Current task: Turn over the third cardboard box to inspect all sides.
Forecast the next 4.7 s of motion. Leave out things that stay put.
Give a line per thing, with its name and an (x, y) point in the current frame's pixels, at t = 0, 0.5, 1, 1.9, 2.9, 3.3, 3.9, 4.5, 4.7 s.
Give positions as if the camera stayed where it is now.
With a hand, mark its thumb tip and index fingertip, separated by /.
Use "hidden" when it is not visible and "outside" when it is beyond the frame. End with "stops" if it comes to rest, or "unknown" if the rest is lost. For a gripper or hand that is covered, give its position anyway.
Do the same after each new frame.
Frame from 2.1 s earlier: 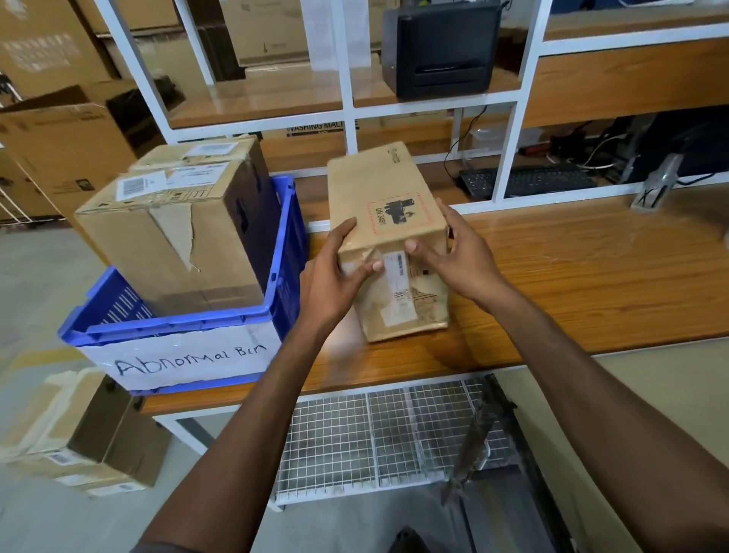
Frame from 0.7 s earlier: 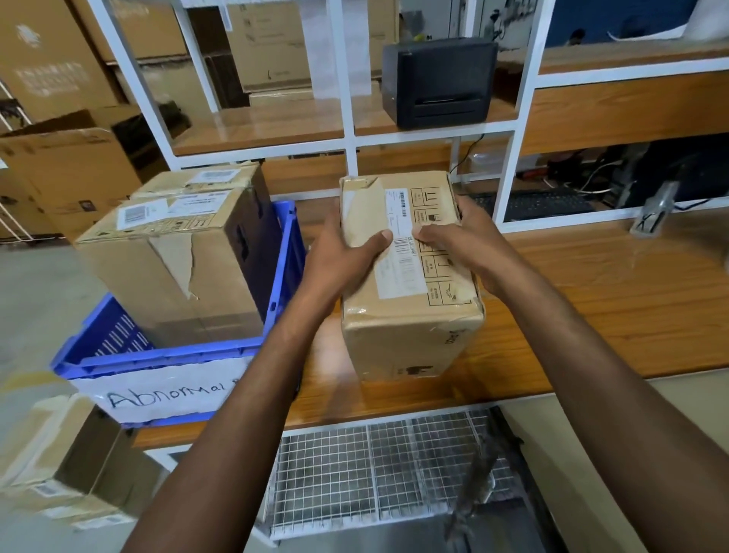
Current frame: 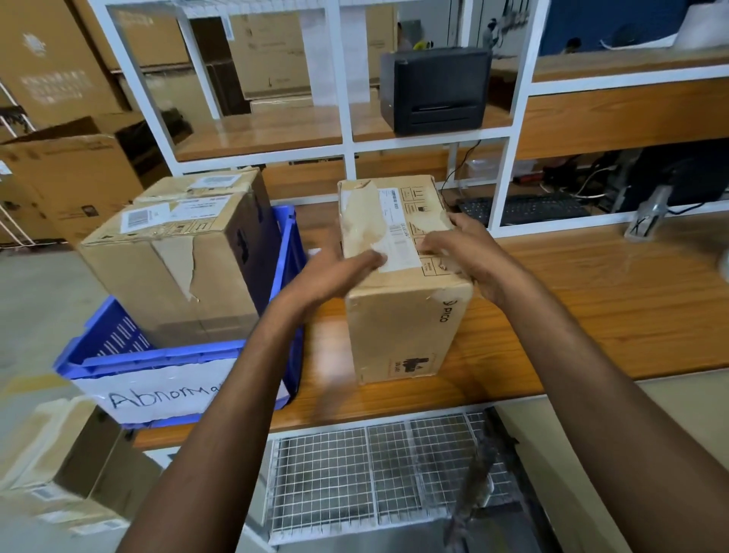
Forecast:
cardboard box with PICO logo and barcode label: (402, 277) (397, 276) (394, 284) (385, 284) (385, 274) (382, 263) (379, 253) (377, 250) (379, 262)
left hand: (381, 255)/(362, 229) (376, 254)/(349, 216) (376, 271)/(355, 237) (372, 233)/(336, 230) (365, 240)/(339, 242) (371, 270)/(327, 250) (372, 277)/(329, 246) (381, 303)/(340, 274) (378, 292)/(346, 269)
right hand: (418, 246)/(428, 220) (416, 252)/(432, 219) (413, 261)/(439, 221) (394, 229)/(417, 220) (400, 231)/(410, 233) (392, 270)/(414, 238) (393, 278)/(415, 251) (393, 295)/(412, 270) (399, 288)/(414, 263)

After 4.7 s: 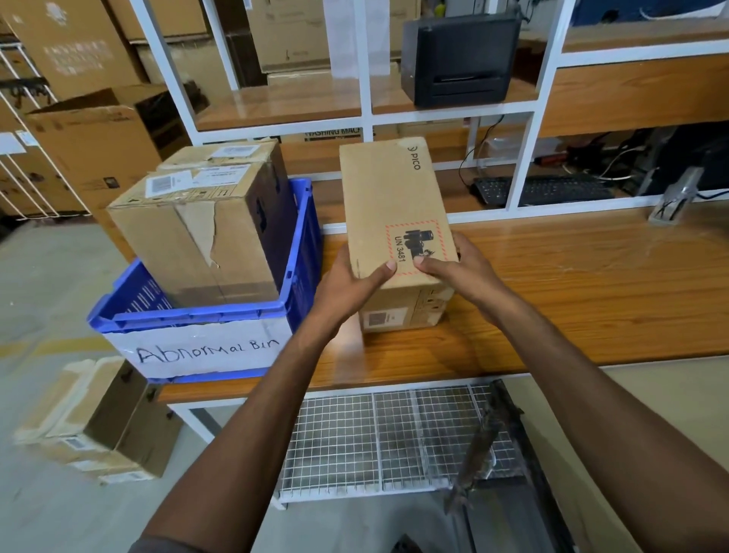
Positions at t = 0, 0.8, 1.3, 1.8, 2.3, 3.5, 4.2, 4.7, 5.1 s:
cardboard box with PICO logo and barcode label: (396, 234) (406, 274) (411, 236) (410, 224) (400, 229) (394, 230) (404, 209) (406, 213) (401, 232)
left hand: (394, 262)/(363, 240) (392, 237)/(368, 229) (390, 204)/(350, 182) (379, 223)/(351, 176) (392, 239)/(346, 189) (384, 233)/(349, 193) (403, 252)/(352, 198) (387, 222)/(321, 161) (362, 222)/(327, 187)
right hand: (414, 260)/(430, 237) (421, 237)/(438, 221) (427, 216)/(447, 178) (426, 229)/(442, 175) (412, 236)/(445, 177) (425, 245)/(440, 194) (447, 258)/(459, 193) (458, 266)/(464, 197) (440, 253)/(454, 234)

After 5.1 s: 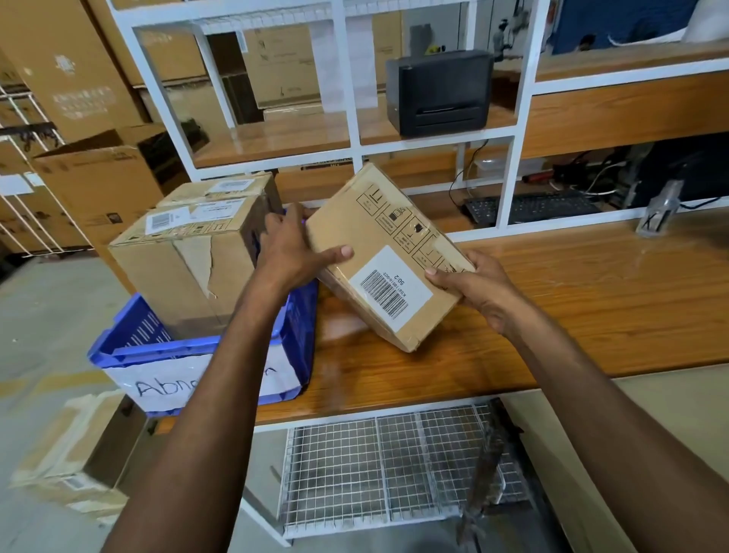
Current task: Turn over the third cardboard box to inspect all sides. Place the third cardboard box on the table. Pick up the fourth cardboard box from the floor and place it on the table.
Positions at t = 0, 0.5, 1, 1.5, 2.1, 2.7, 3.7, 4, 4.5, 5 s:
cardboard box with PICO logo and barcode label: (387, 258) (390, 300) (386, 307) (365, 261) (356, 246) (355, 254) (352, 266) stops
left hand: (350, 250)/(315, 218) (357, 309)/(320, 286) (366, 327)/(334, 294) (349, 289)/(331, 264) (335, 268)/(325, 248) (328, 286)/(325, 257) (265, 282)/(269, 271) (169, 314)/(172, 305) (18, 393)/(7, 380) outside
right hand: (426, 276)/(439, 257) (420, 312)/(428, 269) (395, 335)/(415, 295) (389, 295)/(398, 252) (375, 270)/(382, 237) (374, 279)/(382, 246) (317, 259)/(325, 242) (230, 289)/(238, 279) (56, 372)/(63, 344) outside

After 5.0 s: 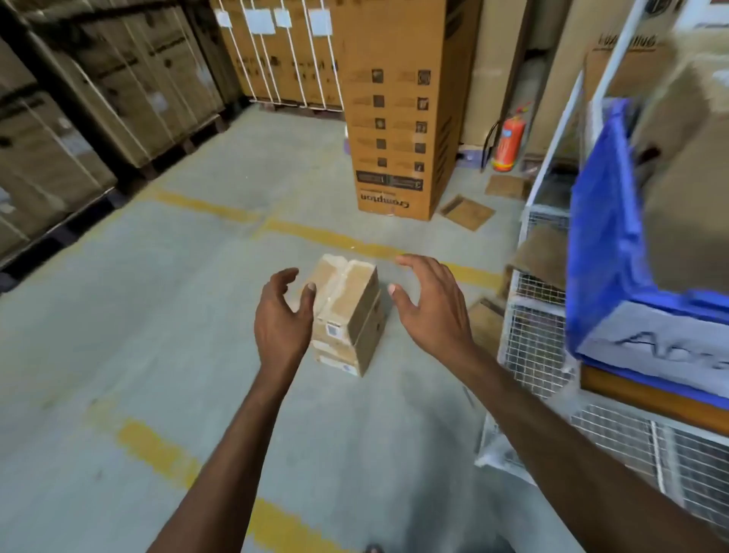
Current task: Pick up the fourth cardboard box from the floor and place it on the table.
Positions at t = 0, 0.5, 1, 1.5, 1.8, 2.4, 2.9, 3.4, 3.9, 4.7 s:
cardboard box with shiny tape and torn patches: (342, 296) (342, 296) (342, 296) (329, 293) (325, 289) (299, 225) (329, 235) (444, 389) outside hidden
left hand: (308, 283)/(295, 271) (271, 261)/(258, 239) (292, 294)/(286, 276) (310, 305)/(301, 294) (307, 298)/(303, 291) (269, 240)/(260, 223) (299, 268)/(274, 237) (394, 516)/(342, 409) unknown
right hand: (395, 287)/(397, 262) (317, 263)/(324, 237) (313, 304)/(325, 285) (322, 325)/(339, 304) (323, 318)/(333, 299) (292, 248)/(308, 240) (331, 299)/(360, 255) (481, 549)/(537, 434) unknown

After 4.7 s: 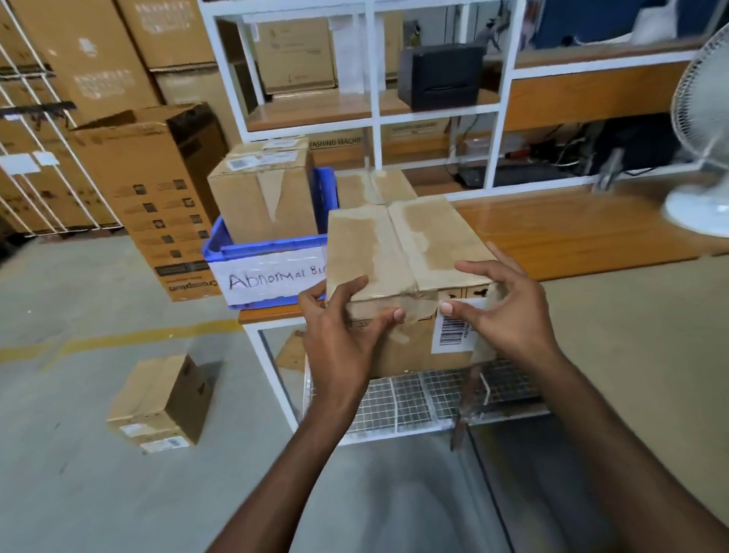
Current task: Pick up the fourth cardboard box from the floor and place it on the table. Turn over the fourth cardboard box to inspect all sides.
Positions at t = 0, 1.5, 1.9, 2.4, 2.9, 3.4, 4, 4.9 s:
cardboard box with shiny tape and torn patches: (408, 283) (425, 261) (422, 264) (423, 264) (423, 237) (420, 218) stops
left hand: (404, 312)/(371, 279) (400, 224)/(372, 218) (394, 206)/(362, 208) (395, 214)/(364, 220) (400, 187)/(362, 184) (409, 160)/(365, 152) (404, 175)/(360, 154) (405, 201)/(358, 168)
right hand: (442, 309)/(453, 266) (423, 216)/(436, 210) (417, 201)/(444, 201) (417, 211)/(444, 209) (426, 185)/(457, 163) (425, 164)/(456, 144) (430, 175)/(461, 141) (431, 203)/(475, 149)

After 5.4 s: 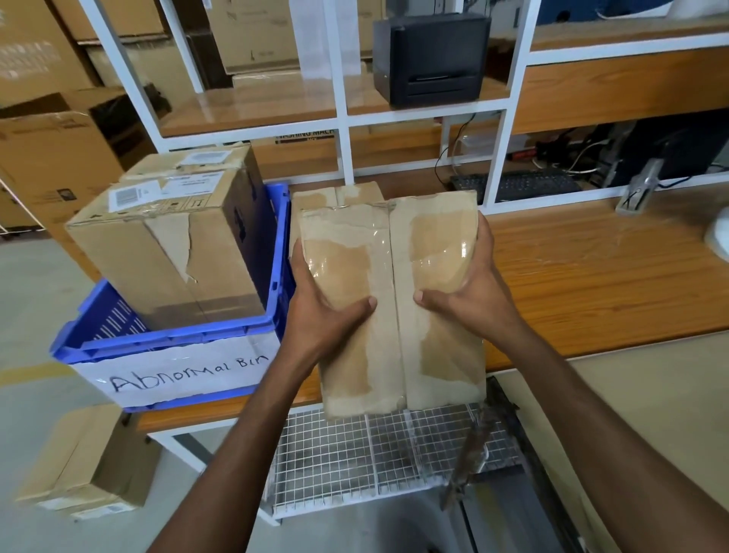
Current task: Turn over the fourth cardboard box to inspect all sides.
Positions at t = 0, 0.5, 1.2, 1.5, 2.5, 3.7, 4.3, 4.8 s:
cardboard box with shiny tape and torn patches: (395, 304) (393, 294) (391, 283) (396, 286) (435, 300) (457, 376) (444, 320) (448, 317)
left hand: (372, 298)/(300, 238) (375, 316)/(306, 258) (376, 377)/(318, 305) (390, 382)/(326, 312) (421, 380)/(382, 314) (426, 346)/(382, 318) (400, 265)/(323, 261) (414, 283)/(335, 272)
right hand: (415, 294)/(480, 211) (418, 313)/(465, 250) (427, 364)/(466, 288) (427, 370)/(472, 293) (495, 347)/(482, 297) (492, 318)/(480, 308) (472, 258)/(516, 218) (479, 276)/(512, 247)

